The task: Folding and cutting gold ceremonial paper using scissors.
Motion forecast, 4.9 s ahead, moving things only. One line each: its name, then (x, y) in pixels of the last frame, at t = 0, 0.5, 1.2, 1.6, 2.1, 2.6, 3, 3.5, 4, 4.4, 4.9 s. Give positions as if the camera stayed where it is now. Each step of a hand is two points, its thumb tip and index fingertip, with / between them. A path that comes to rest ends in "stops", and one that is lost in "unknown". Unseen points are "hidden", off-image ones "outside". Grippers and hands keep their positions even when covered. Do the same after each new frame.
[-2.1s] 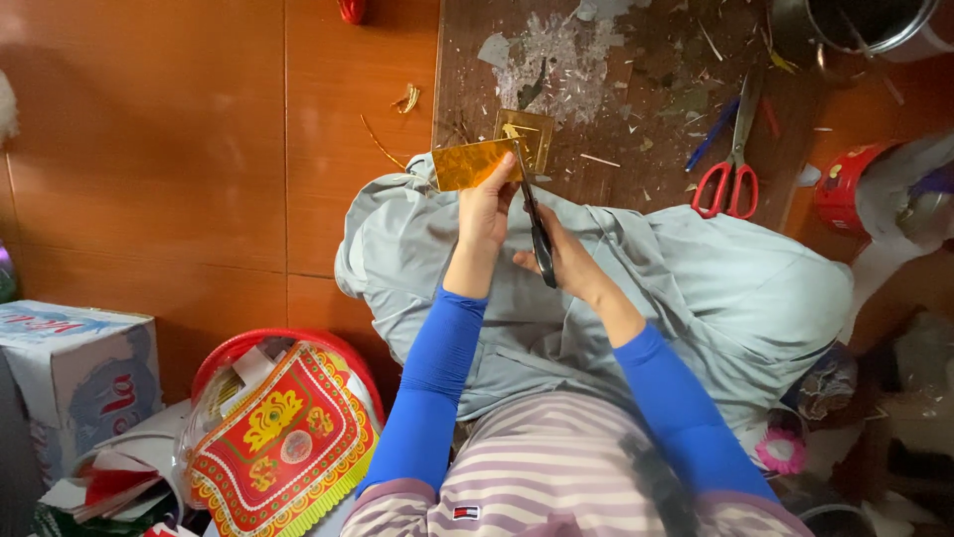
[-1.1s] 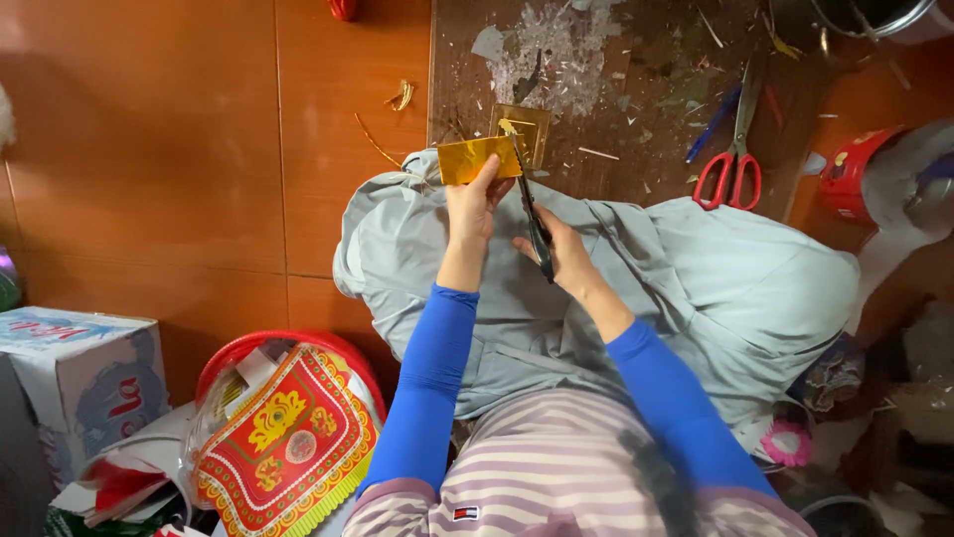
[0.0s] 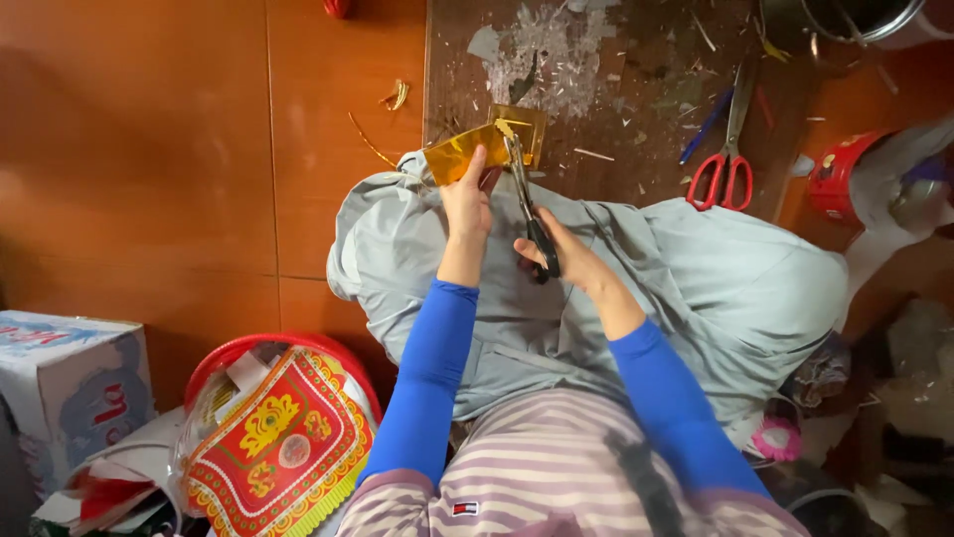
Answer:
gold foil paper: (467, 155) (473, 158) (484, 157) (489, 153) (487, 154) (480, 150) (479, 155) (482, 157) (485, 159) (489, 162) (492, 163)
left hand: (479, 149)/(467, 140) (491, 154)/(480, 147) (497, 158)/(493, 149) (487, 154)/(487, 148) (486, 155)/(484, 150) (479, 152)/(477, 141) (481, 156)/(478, 143) (484, 157)/(482, 146) (487, 157)/(485, 148) stops
right hand: (515, 245)/(523, 213) (498, 240)/(520, 182) (508, 233)/(526, 194) (516, 229)/(531, 186) (515, 226)/(523, 195) (526, 251)/(536, 194) (513, 248)/(527, 189) (515, 243)/(525, 195) (526, 242)/(529, 196) (522, 237)/(528, 188) (519, 235)/(526, 190)

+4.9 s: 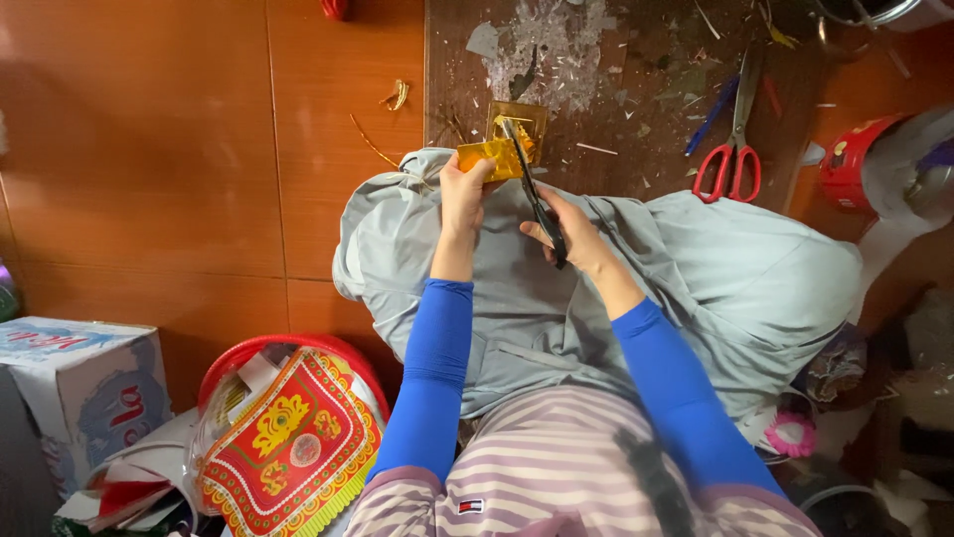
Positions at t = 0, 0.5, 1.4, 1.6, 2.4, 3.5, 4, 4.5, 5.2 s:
gold foil paper: (490, 161) (475, 145) (486, 155) stops
left hand: (491, 157)/(488, 148) (476, 148)/(471, 138) (492, 155)/(488, 148) (491, 153)/(489, 146) (493, 153)/(490, 145) (487, 149)/(490, 150) (478, 145)/(480, 138) stops

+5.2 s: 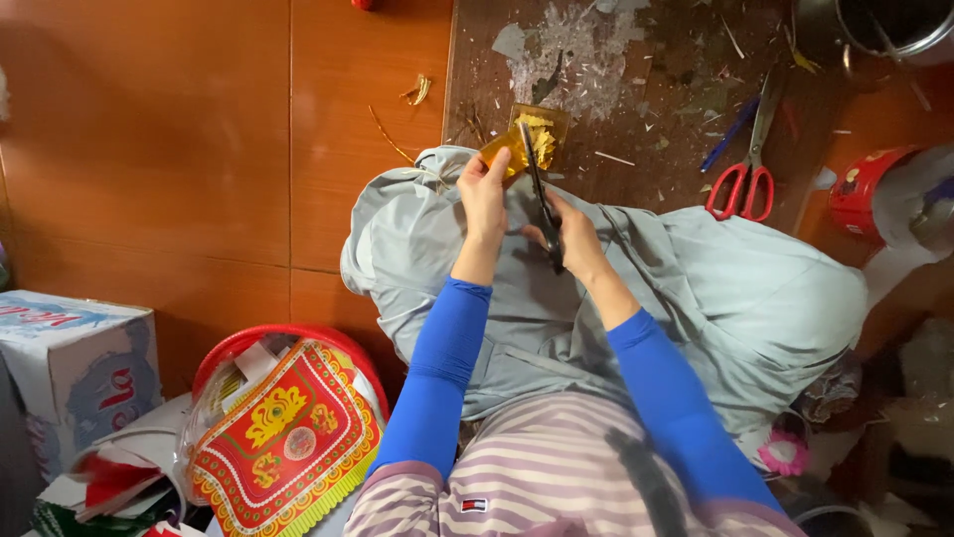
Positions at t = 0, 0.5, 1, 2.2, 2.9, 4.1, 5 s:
gold foil paper: (505, 154) (504, 153) (514, 161) (524, 159) (521, 159) (515, 157) (522, 159)
left hand: (503, 150)/(504, 144) (499, 148)/(501, 145) (517, 155)/(520, 152) (524, 160)/(524, 152) (508, 154)/(511, 154) (503, 155)/(508, 151) (516, 157)/(519, 160)
right hand: (522, 229)/(540, 185) (538, 252)/(546, 193) (530, 253)/(549, 185) (538, 242)/(555, 191) (539, 238)/(551, 196) (519, 244)/(542, 192) (528, 240)/(545, 206)

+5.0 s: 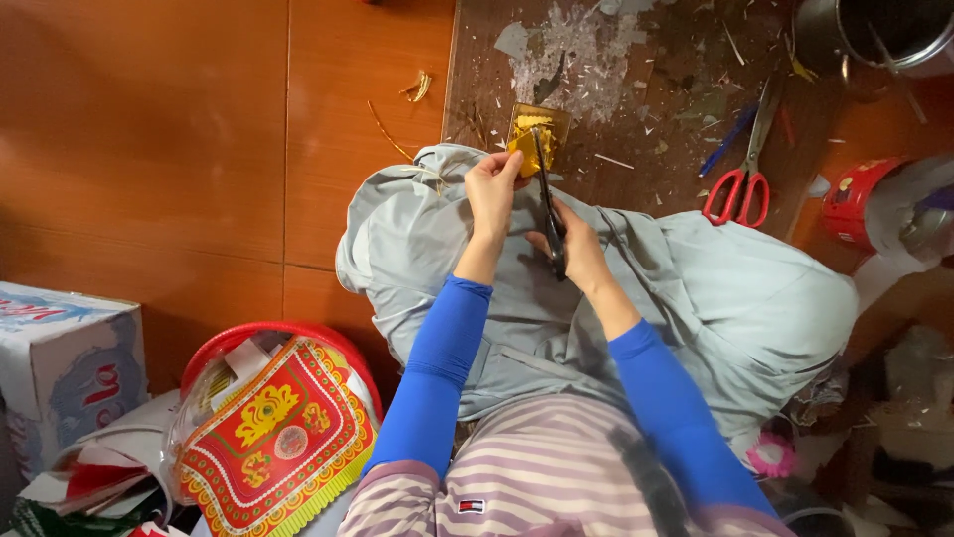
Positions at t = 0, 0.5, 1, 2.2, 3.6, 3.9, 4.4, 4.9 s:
left hand: (517, 153)/(520, 156) (512, 152)/(517, 153) (518, 154)/(522, 153) (502, 147)/(504, 144) (512, 150)/(516, 150) stops
right hand: (528, 237)/(546, 203) (535, 255)/(548, 199) (533, 252)/(549, 188) (538, 242)/(547, 194) (524, 255)/(539, 195) (521, 252)/(541, 193) (524, 246)/(544, 202) (526, 239)/(547, 198)

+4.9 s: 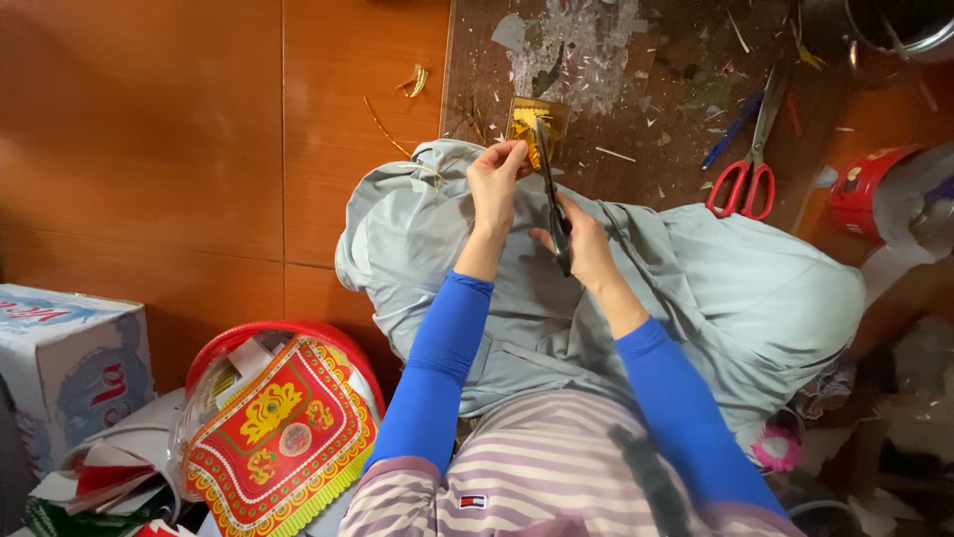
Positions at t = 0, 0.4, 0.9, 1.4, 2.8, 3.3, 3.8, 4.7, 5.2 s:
black-handled scissors: (552, 200) (560, 204) (572, 238) (599, 263) (480, 306) (446, 289) (416, 270) (356, 210) (374, 227)
gold foil paper: (528, 154) (504, 156) (560, 279) (569, 308) (440, 260) (389, 255) (365, 245) (327, 208) (341, 214)
left hand: (520, 143)/(523, 144) (494, 148)/(498, 148) (561, 280)/(556, 274) (553, 310)/(553, 301) (434, 263)/(436, 258) (382, 257)/(389, 255) (355, 243)/(363, 239) (317, 205)/(320, 203) (332, 214)/(332, 210)
right hand: (529, 234)/(550, 193) (556, 217)/(562, 204) (569, 277)/(573, 222) (579, 311)/(594, 250) (474, 370)/(464, 291) (439, 348)/(431, 280) (423, 322)/(404, 258) (369, 265)/(357, 201) (393, 285)/(364, 210)

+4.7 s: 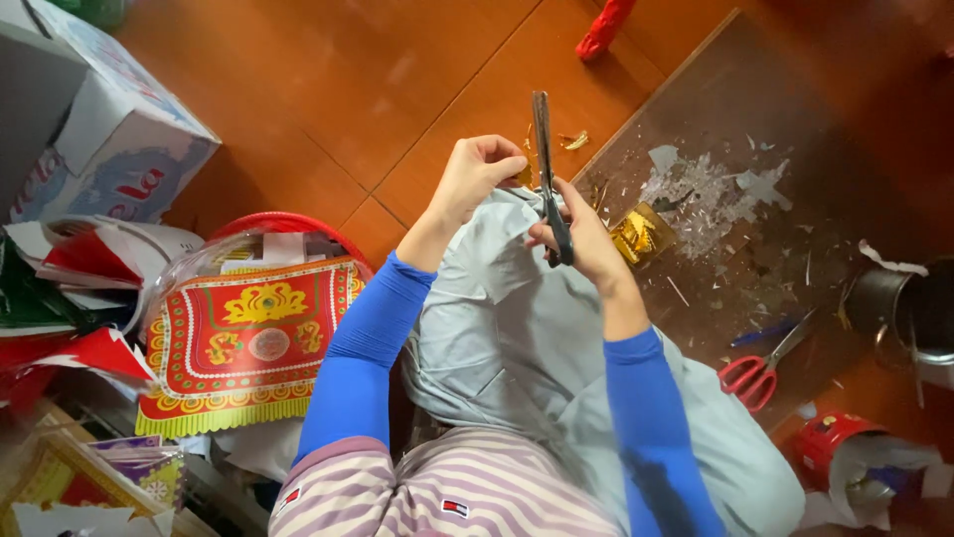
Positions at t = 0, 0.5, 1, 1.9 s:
black-handled scissors: (549, 186) (552, 208) (553, 199) (743, 359)
gold foil paper: (525, 170) (535, 182) (538, 182) (669, 243)
left hand: (523, 162)/(521, 163) (529, 177)/(531, 174) (534, 173)/(534, 174) (666, 243)/(666, 238)
right hand: (531, 231)/(545, 181) (532, 260)/(551, 192) (530, 246)/(550, 191) (719, 371)/(741, 351)

